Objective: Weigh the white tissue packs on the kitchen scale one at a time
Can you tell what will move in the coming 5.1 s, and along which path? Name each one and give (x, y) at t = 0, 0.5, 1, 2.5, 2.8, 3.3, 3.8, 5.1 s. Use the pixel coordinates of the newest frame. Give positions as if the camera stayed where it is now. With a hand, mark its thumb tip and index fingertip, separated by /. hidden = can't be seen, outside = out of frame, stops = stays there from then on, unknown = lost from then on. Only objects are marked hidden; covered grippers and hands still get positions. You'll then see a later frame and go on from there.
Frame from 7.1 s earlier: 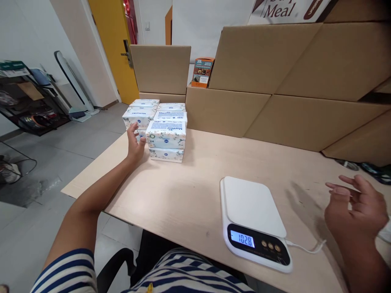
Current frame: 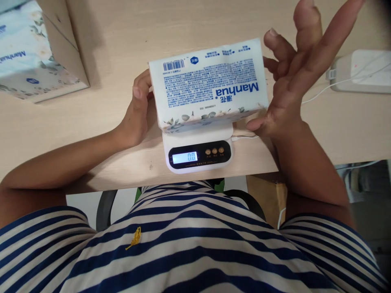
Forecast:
white Manhua tissue pack: (208, 85) (209, 83) (200, 113) outside outside outside outside outside
left hand: (128, 100)/(172, 75) (131, 98)/(176, 76) (161, 134)/(168, 79) (148, 108)/(164, 83) (148, 109)/(160, 81) (149, 110)/(160, 83) (150, 109)/(161, 83) (162, 125)/(158, 79)
right hand: (258, 137)/outside (262, 142)/outside (217, 136)/(254, 34) (272, 18)/outside outside outside outside unknown

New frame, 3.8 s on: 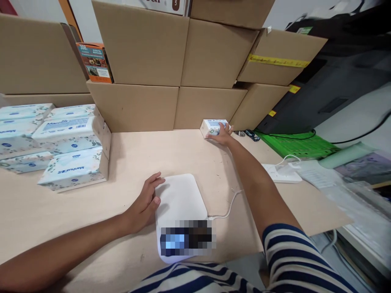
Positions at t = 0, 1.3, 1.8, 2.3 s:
white Manhua tissue pack: (214, 129) (214, 137) stops
white Manhua tissue pack: (75, 169) (75, 169) (88, 175) (99, 181)
left hand: (157, 197)/(165, 181) (165, 210)/(164, 179) (29, 182)/(44, 169) (46, 219)/(74, 179)

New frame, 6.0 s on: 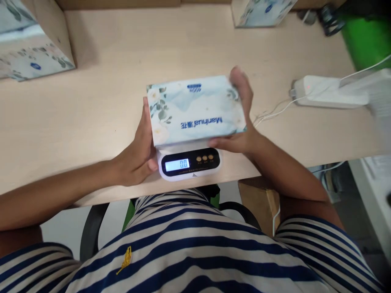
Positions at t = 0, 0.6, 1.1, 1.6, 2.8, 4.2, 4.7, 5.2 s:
white Manhua tissue pack: (195, 112) outside outside outside outside outside outside hidden
white Manhua tissue pack: (17, 16) (17, 16) (17, 16) (17, 16) (17, 16) (5, 15) (203, 102) (194, 106)
right hand: (211, 154)/(232, 71) (258, 41)/outside outside outside outside (257, 77)/outside (318, 62)/outside (284, 92)/outside

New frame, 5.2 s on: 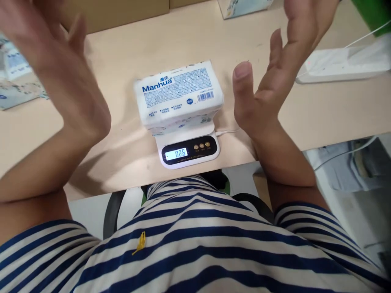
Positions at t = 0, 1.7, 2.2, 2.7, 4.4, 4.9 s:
left hand: (34, 86)/outside (167, 144)/(139, 75) (168, 143)/(139, 74) (170, 144)/(143, 75) unknown

